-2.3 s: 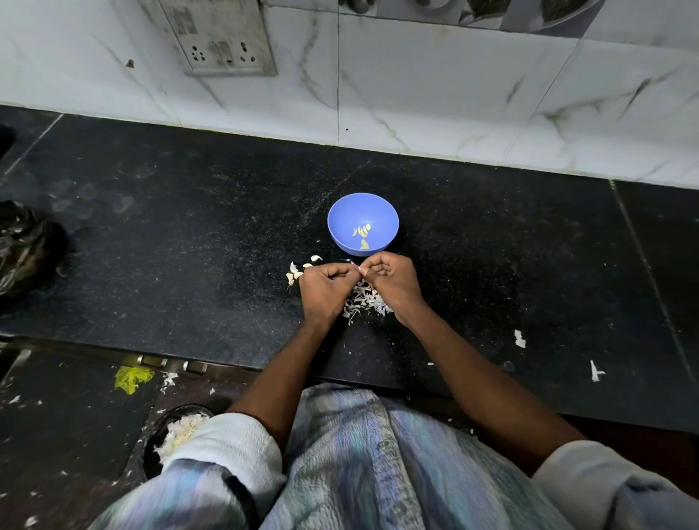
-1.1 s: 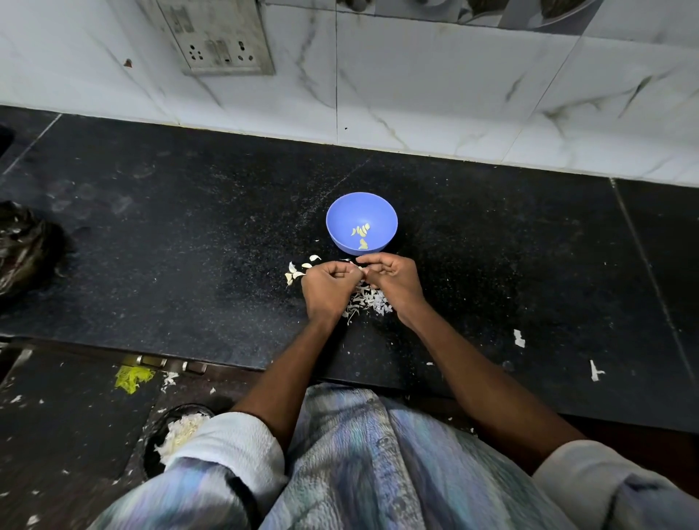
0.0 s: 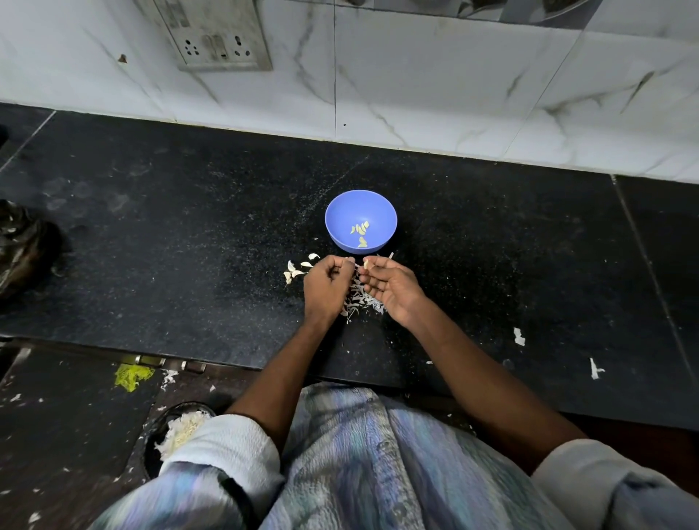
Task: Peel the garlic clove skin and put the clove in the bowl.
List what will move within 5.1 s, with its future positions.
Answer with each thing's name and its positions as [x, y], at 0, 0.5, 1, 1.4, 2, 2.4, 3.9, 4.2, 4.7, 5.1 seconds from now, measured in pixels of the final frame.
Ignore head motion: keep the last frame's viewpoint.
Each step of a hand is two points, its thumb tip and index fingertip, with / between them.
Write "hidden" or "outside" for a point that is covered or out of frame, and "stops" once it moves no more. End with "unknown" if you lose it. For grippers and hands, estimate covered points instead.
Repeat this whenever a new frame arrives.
left hand: [348, 263]/[352, 272] [357, 270]/[358, 264] [357, 271]/[358, 268] [357, 272]/[357, 272] [357, 273]/[361, 273] [360, 272]/[362, 278] [361, 275]/[362, 275] [354, 269]/[356, 269] [359, 271]/[359, 271] [360, 273]/[360, 273]

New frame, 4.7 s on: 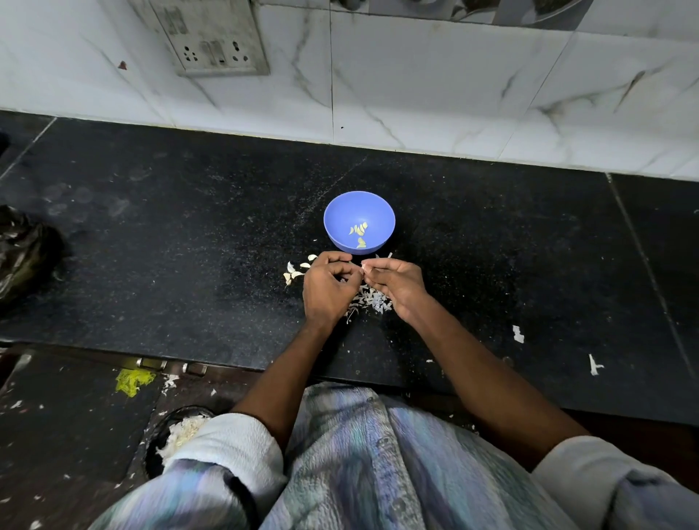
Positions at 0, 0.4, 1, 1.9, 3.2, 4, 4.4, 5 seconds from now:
small garlic clove: [363, 269] [361, 268] [360, 270] [363, 269] [363, 270] [359, 274] [369, 264] [364, 252]
left hand: [358, 271]/[358, 271] [359, 272]/[359, 273] [360, 275]/[362, 267] [360, 275]/[362, 276] [357, 275]/[361, 276] [364, 276]/[354, 259] [353, 270]/[353, 265] [352, 277]/[351, 287]

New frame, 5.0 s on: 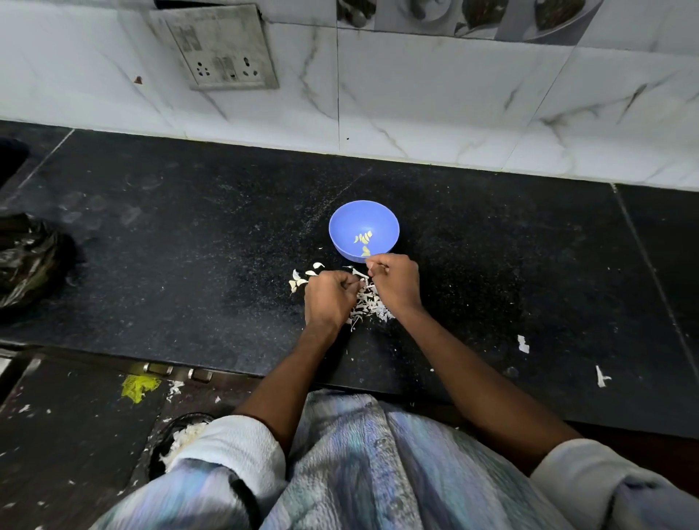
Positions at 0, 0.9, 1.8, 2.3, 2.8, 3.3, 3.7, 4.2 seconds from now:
small garlic clove: [300, 281] [300, 281] [315, 269] [362, 270] [362, 264] [363, 266] [358, 273] [364, 270]
left hand: [356, 285]/[355, 295] [264, 288]/[283, 268] [310, 270]/[314, 262] [357, 270]/[359, 270] [361, 267]/[359, 270] [357, 268]/[361, 269] [353, 276]/[355, 280] [352, 273]/[355, 281]
right hand: [371, 267]/[371, 272] [322, 277]/[309, 269] [321, 270]/[317, 263] [363, 274]/[362, 267] [366, 270]/[364, 265] [366, 272]/[362, 266] [361, 278]/[357, 273] [363, 272]/[356, 267]

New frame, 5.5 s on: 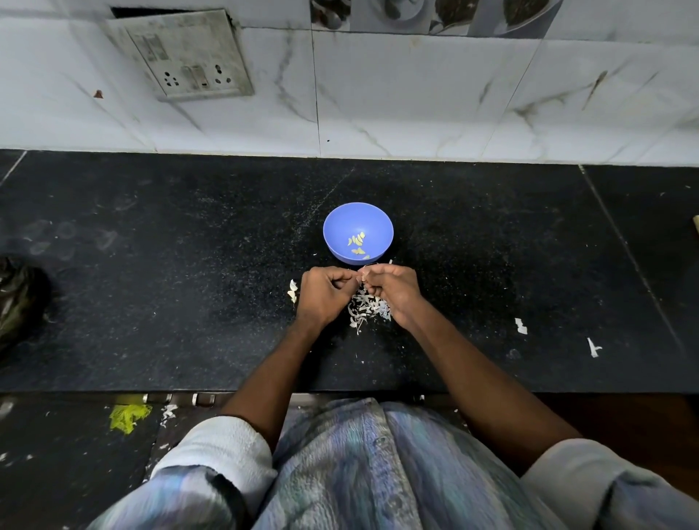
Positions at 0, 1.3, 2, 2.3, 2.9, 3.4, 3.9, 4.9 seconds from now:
left hand: [359, 280]/[361, 278] [353, 282]/[348, 283] [362, 276]/[362, 269] [364, 275]/[362, 268] [353, 268]/[357, 270] [353, 268]/[354, 277] stops

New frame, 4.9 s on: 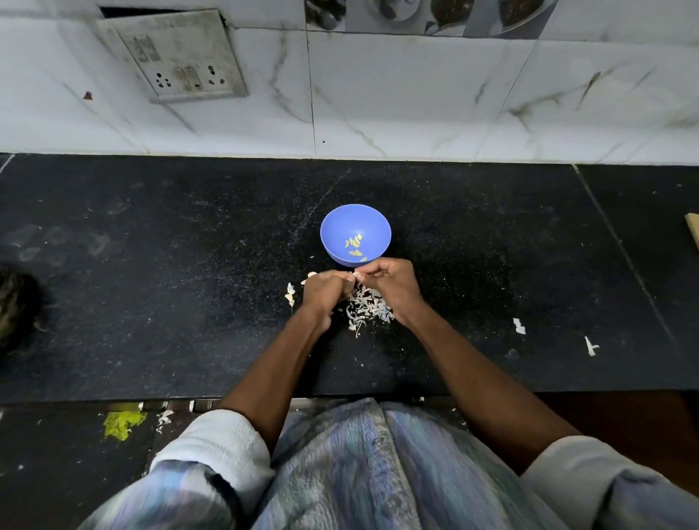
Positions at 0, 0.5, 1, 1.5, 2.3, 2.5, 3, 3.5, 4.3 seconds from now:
left hand: [348, 286]/[355, 282] [337, 287]/[346, 288] [345, 289]/[357, 283] [344, 280]/[350, 284] [356, 282]/[357, 281] [353, 281]/[356, 280] [350, 279]/[355, 280] [350, 278]/[353, 280] [367, 283]/[358, 275]

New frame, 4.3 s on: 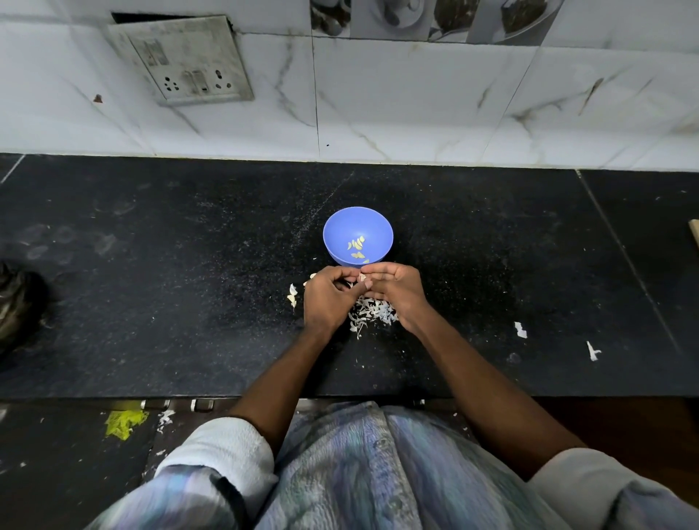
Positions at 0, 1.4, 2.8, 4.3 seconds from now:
small garlic clove: [362, 279] [364, 281] [364, 243] [357, 245]
small garlic clove: [307, 283] [307, 283] [307, 283] [324, 275]
left hand: [369, 285]/[360, 277] [359, 285]/[360, 288] [365, 290]/[351, 299] [314, 278]/[320, 268]
right hand: [363, 285]/[363, 273] [365, 285]/[362, 279] [368, 248]/[364, 243] [328, 279]/[327, 274]

